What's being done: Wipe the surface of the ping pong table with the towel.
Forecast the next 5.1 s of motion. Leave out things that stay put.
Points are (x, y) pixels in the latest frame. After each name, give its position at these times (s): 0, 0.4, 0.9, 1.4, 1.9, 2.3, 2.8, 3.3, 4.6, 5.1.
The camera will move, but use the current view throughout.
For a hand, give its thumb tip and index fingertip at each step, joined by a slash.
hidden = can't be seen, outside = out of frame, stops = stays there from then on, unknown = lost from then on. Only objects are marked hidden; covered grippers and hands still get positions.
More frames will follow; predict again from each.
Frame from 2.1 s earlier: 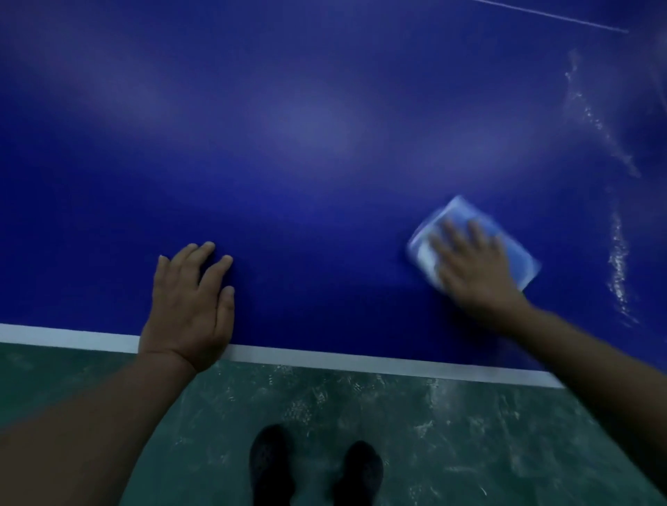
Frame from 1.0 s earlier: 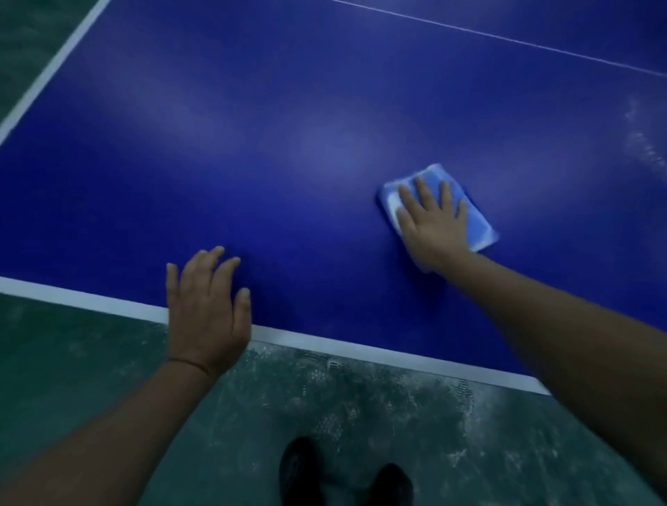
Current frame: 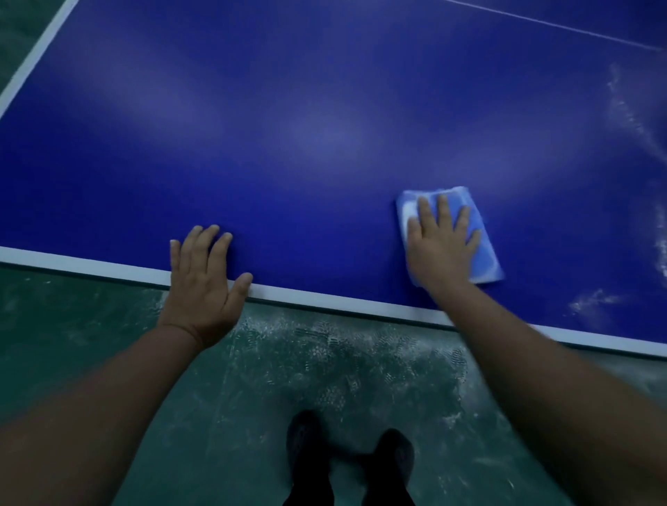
folded blue towel: (447, 236) (522, 292) (556, 291) (625, 297) (621, 295) (601, 178) (599, 73) (601, 75) (606, 85) (620, 65)
left hand: (246, 272)/(223, 239) (377, 281)/(364, 246) (429, 303)/(414, 266) (440, 298)/(413, 267) (460, 278)/(439, 253) (545, 162)/(519, 152) (548, 117)/(517, 111) (545, 118)/(517, 114) (552, 108)/(512, 114) (540, 119)/(514, 113)
right hand: (418, 219)/(429, 196) (497, 283)/(502, 256) (523, 286)/(530, 258) (590, 276)/(602, 256) (581, 297)/(574, 269) (573, 189)/(559, 168) (577, 75)/(570, 58) (580, 81)/(565, 69) (581, 92)/(567, 82) (598, 77)/(582, 63)

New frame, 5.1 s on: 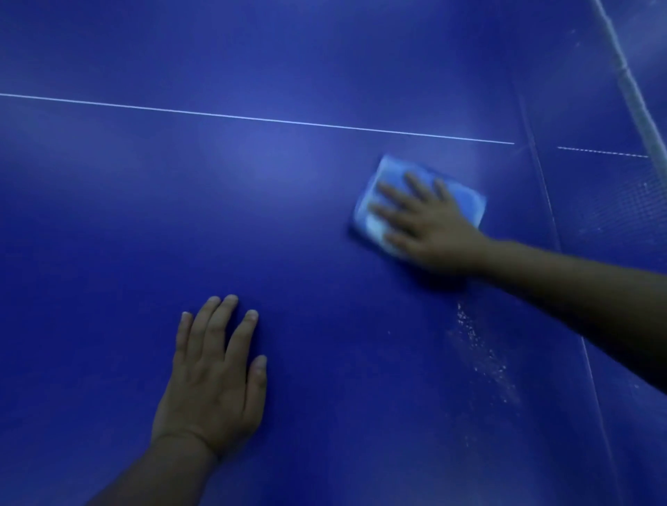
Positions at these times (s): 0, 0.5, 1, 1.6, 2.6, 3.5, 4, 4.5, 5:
folded blue towel: (419, 210) (450, 179) (460, 226) (486, 251) (500, 482) outside outside outside outside
left hand: (259, 354)/(245, 317) (260, 355)/(245, 318) (261, 354)/(245, 315) (262, 359)/(244, 318) outside/(272, 492) outside outside outside outside
right hand: (386, 232)/(371, 199) (418, 192)/(408, 158) (420, 234)/(407, 203) (447, 265)/(439, 225) (452, 494)/(440, 427) outside outside outside (470, 493)/(492, 449)

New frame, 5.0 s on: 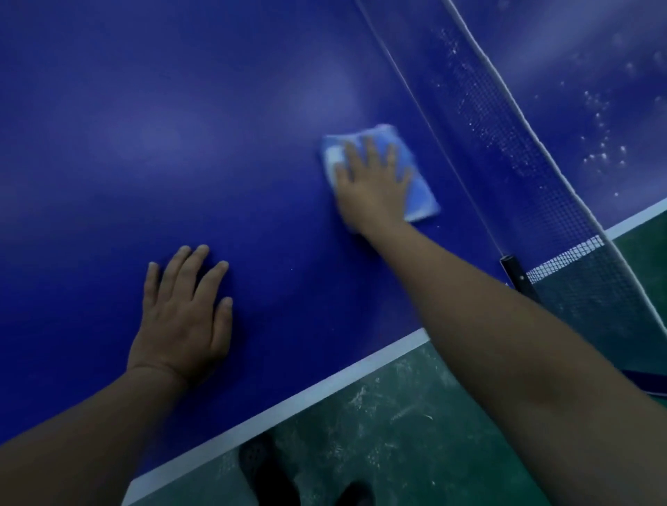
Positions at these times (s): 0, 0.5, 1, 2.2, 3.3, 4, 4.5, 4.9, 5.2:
folded blue towel: (378, 176) (383, 226) (326, 234) (421, 274) (322, 18) outside outside outside (359, 27)
left hand: (227, 297)/(217, 268) (226, 298)/(218, 268) (223, 297)/(215, 264) (227, 299)/(218, 262) (233, 80)/(216, 72) (236, 87)/(220, 72) (235, 86)/(218, 74) stops
right hand: (340, 168)/(351, 144) (347, 214)/(357, 186) (297, 264)/(281, 233) (384, 262)/(389, 231) (285, 7)/outside outside outside outside (329, 6)/outside

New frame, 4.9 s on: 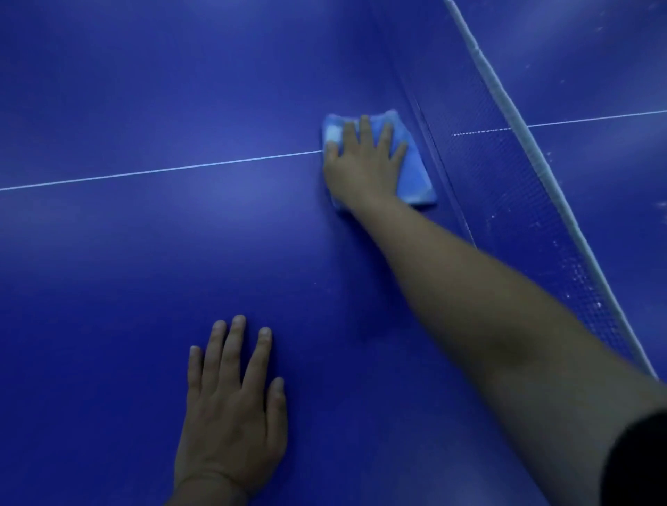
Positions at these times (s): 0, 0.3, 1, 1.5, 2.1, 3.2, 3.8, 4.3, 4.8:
folded blue towel: (376, 161) (462, 271) (519, 496) outside outside outside outside outside outside
left hand: (277, 379)/(262, 333) (275, 379)/(259, 334) (287, 388)/(261, 328) outside/(287, 504) outside outside outside stops
right hand: (338, 143)/(353, 123) (424, 246)/(439, 221) (466, 460)/(485, 412) outside outside outside outside outside outside

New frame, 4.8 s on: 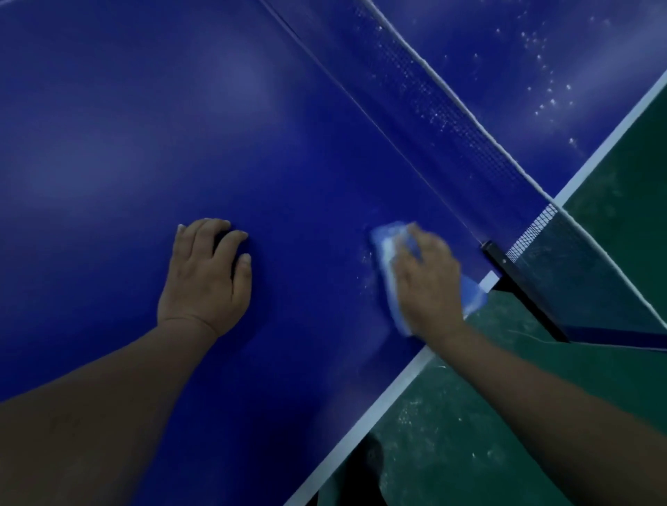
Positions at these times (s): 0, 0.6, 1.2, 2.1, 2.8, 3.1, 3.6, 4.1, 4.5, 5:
folded blue towel: (421, 280) (346, 306) (359, 298) (408, 324) (416, 271) (303, 292) (287, 184) (268, 117) (210, 141) (264, 185)
left hand: (242, 254)/(236, 237) (233, 257)/(233, 238) (188, 468)/(178, 429) (200, 483)/(176, 447) (201, 483)/(180, 448) (194, 454)/(177, 434) (145, 260)/(125, 236) (151, 260)/(135, 238) stops
right hand: (403, 255)/(406, 235) (321, 322)/(304, 305) (332, 311)/(313, 292) (377, 320)/(367, 289) (390, 252)/(400, 224) (266, 303)/(256, 273) (248, 172)/(246, 147) (234, 101)/(241, 78) (157, 134)/(153, 109) (218, 178)/(217, 154)

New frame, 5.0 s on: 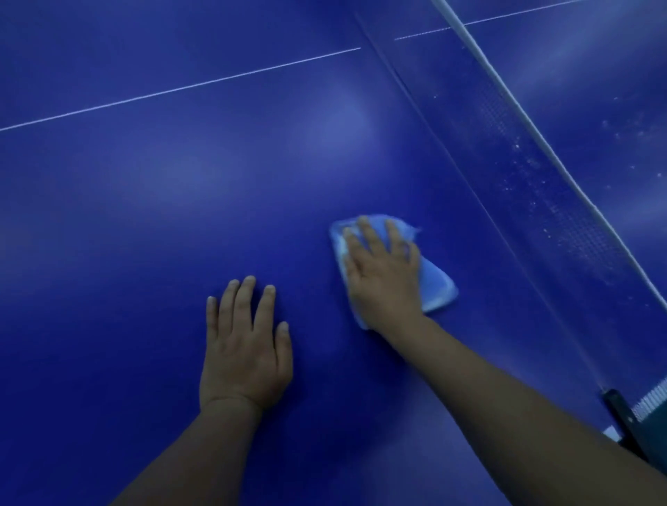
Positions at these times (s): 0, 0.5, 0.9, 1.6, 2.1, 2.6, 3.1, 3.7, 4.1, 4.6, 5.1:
folded blue towel: (389, 271) (432, 219) (526, 352) (602, 471) outside outside outside outside (582, 439) (618, 461) outside
left hand: (280, 324)/(264, 292) (280, 321)/(263, 292) (286, 327)/(258, 292) (474, 473)/(465, 425) (505, 499)/(490, 453) outside outside outside outside/(466, 478) outside/(468, 479) outside
right hand: (350, 256)/(351, 231) (414, 191)/(420, 176) (508, 315)/(520, 297) (617, 457)/(616, 440) outside outside outside outside (570, 417)/(560, 392) (597, 438)/(605, 433) outside

